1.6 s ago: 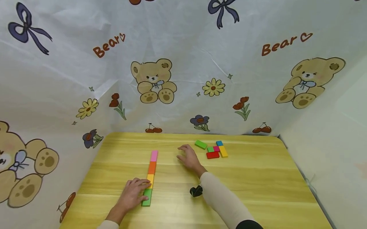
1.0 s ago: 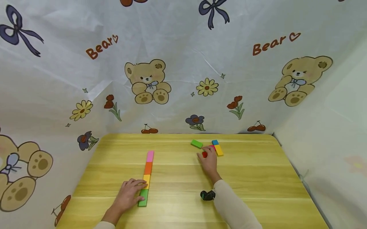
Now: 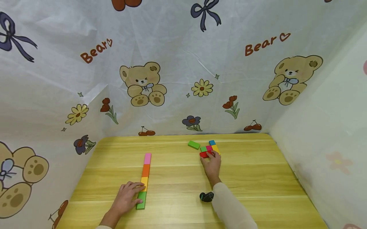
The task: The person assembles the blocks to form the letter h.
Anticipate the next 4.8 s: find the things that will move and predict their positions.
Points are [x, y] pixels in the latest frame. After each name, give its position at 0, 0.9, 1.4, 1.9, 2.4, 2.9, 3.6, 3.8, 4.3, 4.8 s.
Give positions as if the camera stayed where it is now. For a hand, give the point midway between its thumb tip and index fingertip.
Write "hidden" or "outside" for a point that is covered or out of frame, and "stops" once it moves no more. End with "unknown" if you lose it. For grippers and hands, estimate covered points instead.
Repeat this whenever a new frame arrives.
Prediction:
red rectangular block: [206, 155] [205, 157] [205, 157] [205, 157] [201, 164] [187, 178] [175, 191] [175, 193] stops
right hand: [206, 156] [205, 158] [208, 157] [207, 157] [203, 164] [188, 180] [176, 194] [176, 196] stops

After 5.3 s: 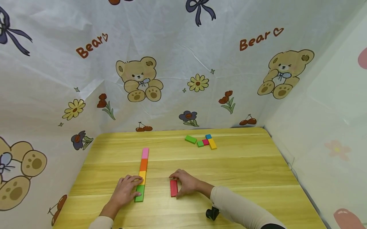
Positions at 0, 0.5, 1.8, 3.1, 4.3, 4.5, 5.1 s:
yellow rectangular block: [212, 144] [212, 144] [212, 143] [214, 147] [204, 160] [200, 161] [189, 164]
right hand: [175, 189] [193, 162] [213, 146] [217, 149] [207, 161] [203, 162] [191, 166]

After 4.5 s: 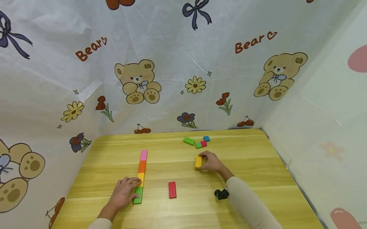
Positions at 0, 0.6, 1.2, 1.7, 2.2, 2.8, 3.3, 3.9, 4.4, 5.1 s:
yellow rectangular block: [198, 162] [187, 165] [175, 169] [171, 173] [170, 174] [171, 176] stops
right hand: [201, 163] [189, 167] [177, 171] [173, 175] [172, 176] [170, 180] [172, 188] [173, 189] [174, 187] [180, 166]

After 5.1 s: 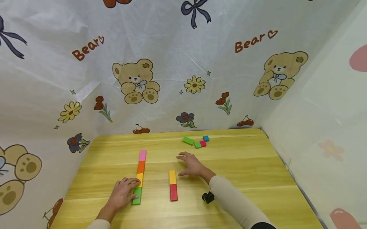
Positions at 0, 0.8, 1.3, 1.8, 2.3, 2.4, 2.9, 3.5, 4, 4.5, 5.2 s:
green rectangular block: [188, 141] [188, 141] [188, 140] [187, 141] [186, 143] [185, 145] [182, 150] [176, 157] [168, 160] [161, 164] [153, 168]
right hand: [179, 167] [187, 144] [190, 142] [190, 142] [188, 144] [188, 146] [184, 152] [179, 158] [171, 161] [164, 164] [155, 169]

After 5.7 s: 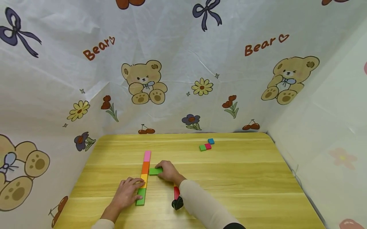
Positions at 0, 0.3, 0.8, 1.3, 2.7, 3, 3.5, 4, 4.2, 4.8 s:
right hand: [158, 173] [158, 173] [157, 172] [157, 172] [193, 150] [200, 148] [204, 149] [205, 148] [205, 148] [201, 155]

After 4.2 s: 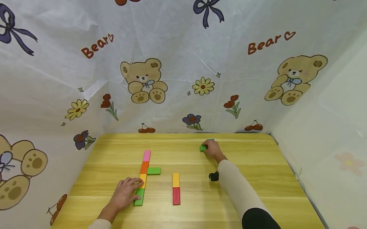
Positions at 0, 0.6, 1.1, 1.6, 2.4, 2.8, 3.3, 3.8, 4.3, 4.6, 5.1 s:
small green square block: [203, 148] [199, 154] [193, 159] [185, 164] [172, 168] [167, 169] [164, 171] stops
right hand: [206, 149] [202, 155] [195, 161] [187, 166] [173, 170] [168, 171] [165, 173] [165, 172] unknown

